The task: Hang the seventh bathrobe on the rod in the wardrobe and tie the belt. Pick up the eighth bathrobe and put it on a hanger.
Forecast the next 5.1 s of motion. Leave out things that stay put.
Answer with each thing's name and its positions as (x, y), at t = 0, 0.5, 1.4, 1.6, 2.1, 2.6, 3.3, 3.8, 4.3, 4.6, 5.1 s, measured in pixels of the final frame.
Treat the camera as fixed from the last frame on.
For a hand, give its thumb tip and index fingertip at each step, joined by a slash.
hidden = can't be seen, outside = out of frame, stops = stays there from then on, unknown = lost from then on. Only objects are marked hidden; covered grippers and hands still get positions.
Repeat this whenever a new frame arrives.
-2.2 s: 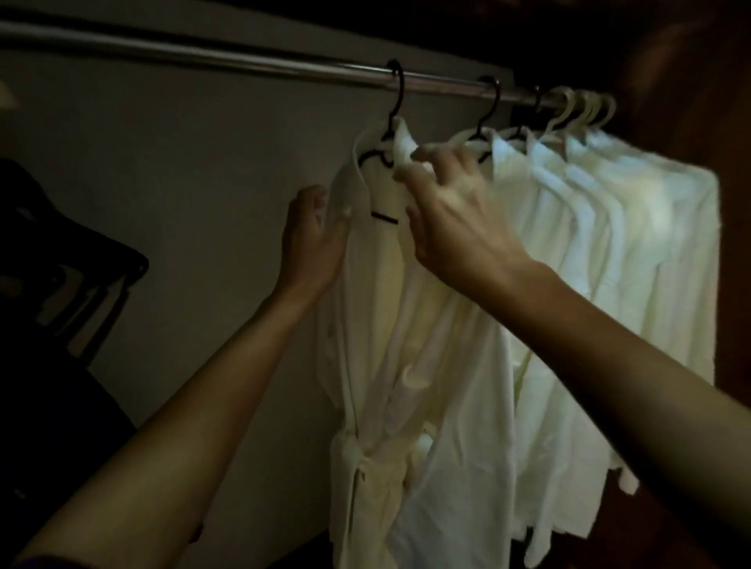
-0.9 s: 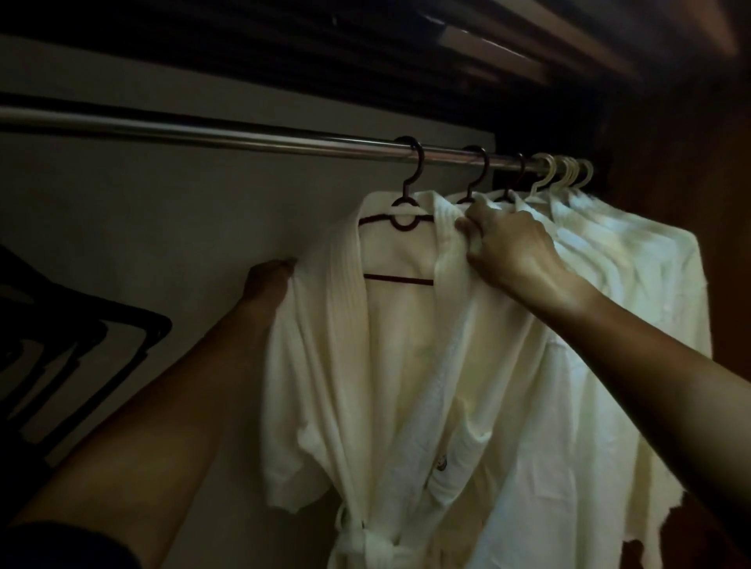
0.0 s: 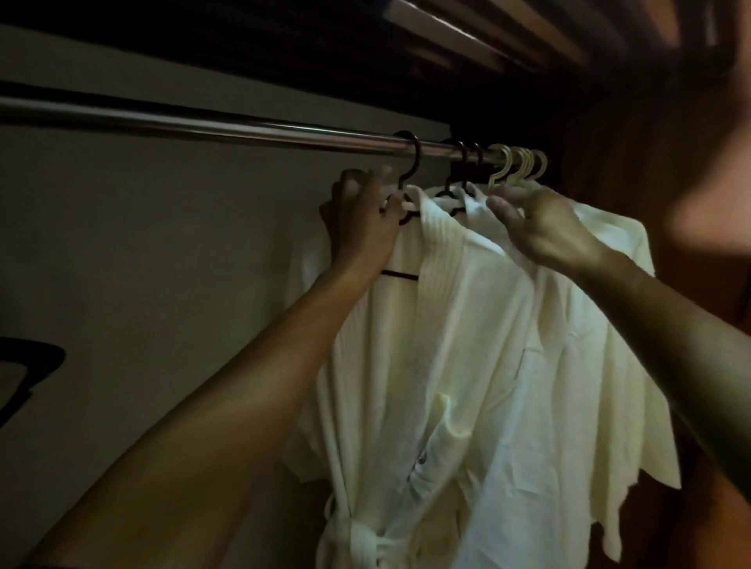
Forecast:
white bathrobe: (422, 387) (434, 401) (461, 441) (477, 498) outside hidden hidden hidden hidden hidden hidden
left hand: (398, 197)/(394, 187) (438, 268)/(428, 281) (469, 440)/(450, 384) outside unknown
right hand: (492, 197)/(483, 194) (524, 368)/(533, 340) outside outside unknown

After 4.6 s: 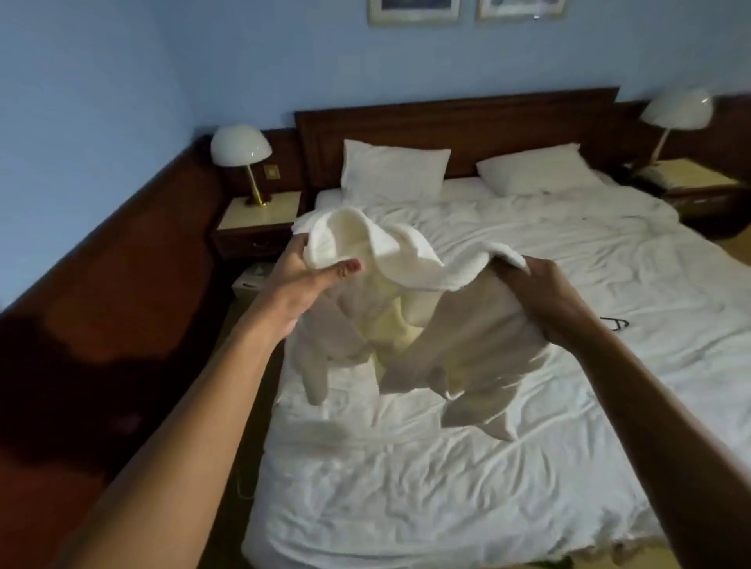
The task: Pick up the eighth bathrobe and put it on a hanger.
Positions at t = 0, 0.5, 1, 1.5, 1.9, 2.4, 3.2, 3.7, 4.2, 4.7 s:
white bathrobe with red logo: (411, 328) (446, 333) (515, 333) (538, 328) (548, 316) (531, 298) (497, 333) (511, 361) stops
dark red plastic hanger: (614, 324) (614, 324) (614, 324) (614, 324) (614, 324) (614, 324) (614, 324) (614, 324) (582, 321) (584, 359)
left hand: (364, 265)/(340, 241) (322, 147)/(325, 169) (581, 151)/(551, 175) (509, 228)/(511, 204) (453, 219)/(468, 211) (558, 196)/(540, 175) (483, 268)/(485, 266) (507, 328)/(500, 338) (507, 359)/(502, 356) (505, 343)/(505, 349)
right hand: (493, 261)/(487, 273) (578, 160)/(569, 204) (586, 229)/(578, 166) (642, 182)/(642, 200) (690, 100)/(678, 110) (557, 148)/(554, 155) (557, 205)/(571, 225) (580, 342)/(573, 338) (581, 341)/(561, 327) (585, 381)/(576, 368)

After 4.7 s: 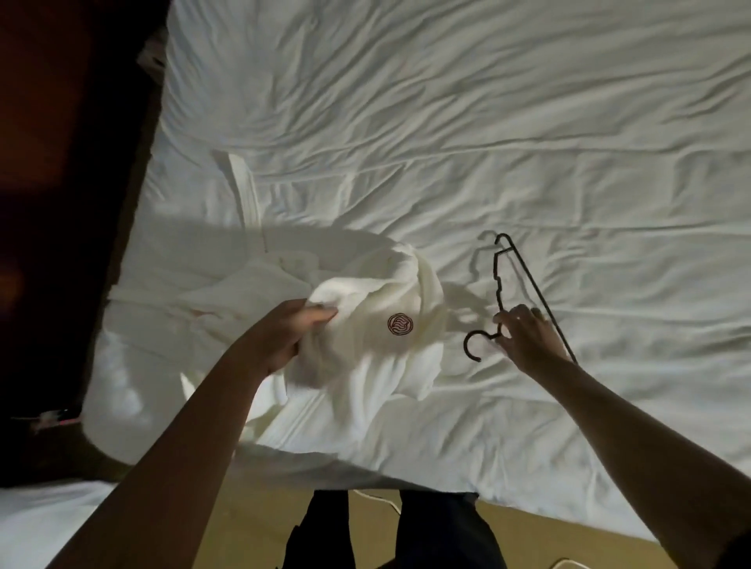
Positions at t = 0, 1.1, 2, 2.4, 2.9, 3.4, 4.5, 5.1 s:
white bathrobe with red logo: (334, 346) (189, 473) outside outside outside outside hidden hidden
dark red plastic hanger: (520, 317) (265, 355) hidden hidden hidden hidden hidden hidden
left hand: (334, 314)/(342, 315) (248, 360)/(254, 267) outside outside unknown
right hand: (501, 348)/(501, 325) (275, 282)/(251, 271) unknown

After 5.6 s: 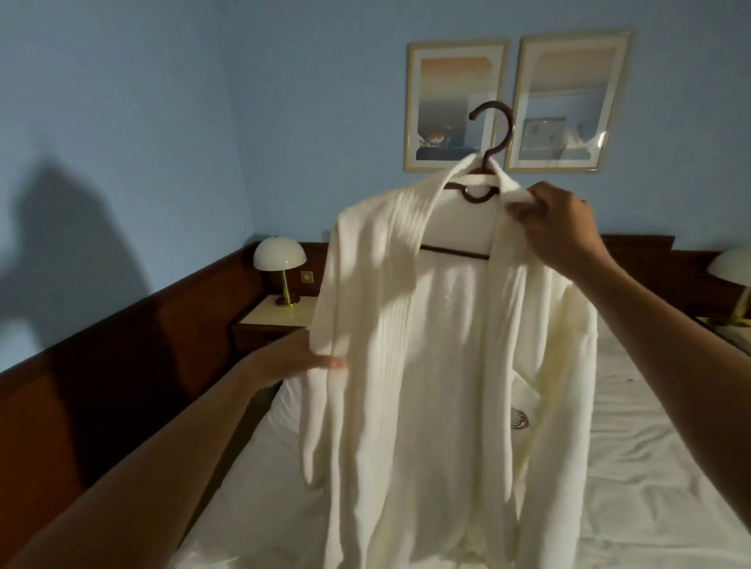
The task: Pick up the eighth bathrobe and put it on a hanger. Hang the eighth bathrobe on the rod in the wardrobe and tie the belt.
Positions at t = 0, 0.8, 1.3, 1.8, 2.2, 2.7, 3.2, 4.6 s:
white bathrobe with red logo: (446, 375) (485, 322) (505, 362) (176, 482) hidden hidden hidden hidden
dark red plastic hanger: (475, 197) (523, 140) (539, 223) (214, 307) hidden hidden hidden hidden
left hand: (350, 365)/(353, 335) (462, 378)/(427, 336) (453, 376)/(428, 345) (17, 464)/(20, 390) unknown
right hand: (516, 206)/(518, 211) (553, 161)/(555, 184) (561, 244)/(560, 256) (266, 321)/(275, 326) outside unknown

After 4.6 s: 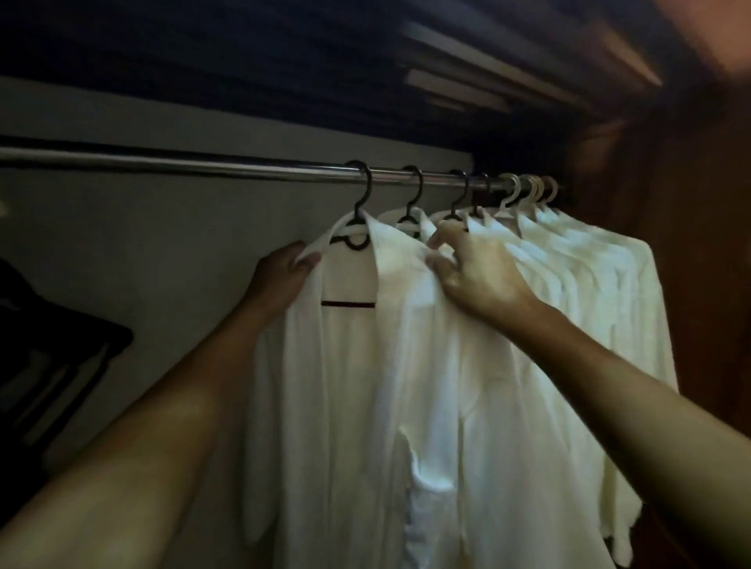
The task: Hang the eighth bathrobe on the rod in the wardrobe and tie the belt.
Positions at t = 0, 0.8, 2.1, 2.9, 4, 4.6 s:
white bathrobe with red logo: (375, 399) (374, 422) (381, 438) (399, 453) (374, 414) (377, 418)
dark red plastic hanger: (354, 241) (363, 238) (359, 232) (354, 236) (378, 235) (380, 234)
left hand: (319, 256)/(305, 250) (287, 332)/(279, 307) (349, 529)/(349, 499) (392, 304)/(382, 326) (260, 309)/(272, 268) (294, 266)/(299, 276)
right hand: (430, 252)/(430, 246) (455, 332)/(447, 285) outside (466, 245)/(493, 278) (449, 235)/(443, 230) (457, 237)/(450, 232)

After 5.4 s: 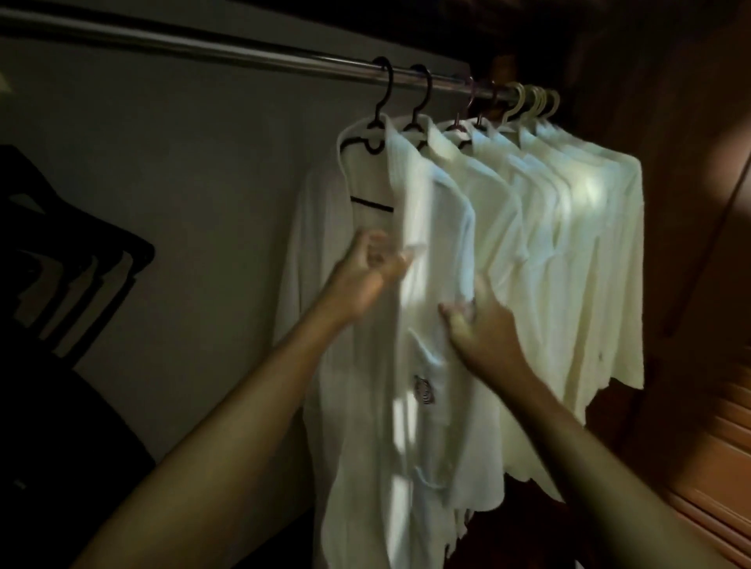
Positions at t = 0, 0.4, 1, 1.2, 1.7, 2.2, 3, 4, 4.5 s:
white bathrobe with red logo: (387, 340) (349, 347) (284, 357) (278, 365) (362, 394) (394, 331) (369, 321) (436, 377) (383, 398)
dark red plastic hanger: (373, 143) (371, 118) hidden hidden hidden (368, 210) (373, 206) hidden hidden
left hand: (410, 255)/(392, 244) (369, 407)/(331, 361) (179, 490)/(156, 473) (198, 505)/(174, 488) (356, 464)/(341, 440) (448, 474)/(446, 435) (402, 352)/(380, 347) (396, 534)/(398, 541) outside
right hand: (445, 309)/(455, 287) (345, 500)/(343, 487) (332, 497)/(339, 475) (312, 489)/(322, 468) (471, 538)/(473, 544) (429, 421)/(466, 384) (369, 404)/(398, 359) (474, 407)/(488, 381) (584, 501)/(574, 488)

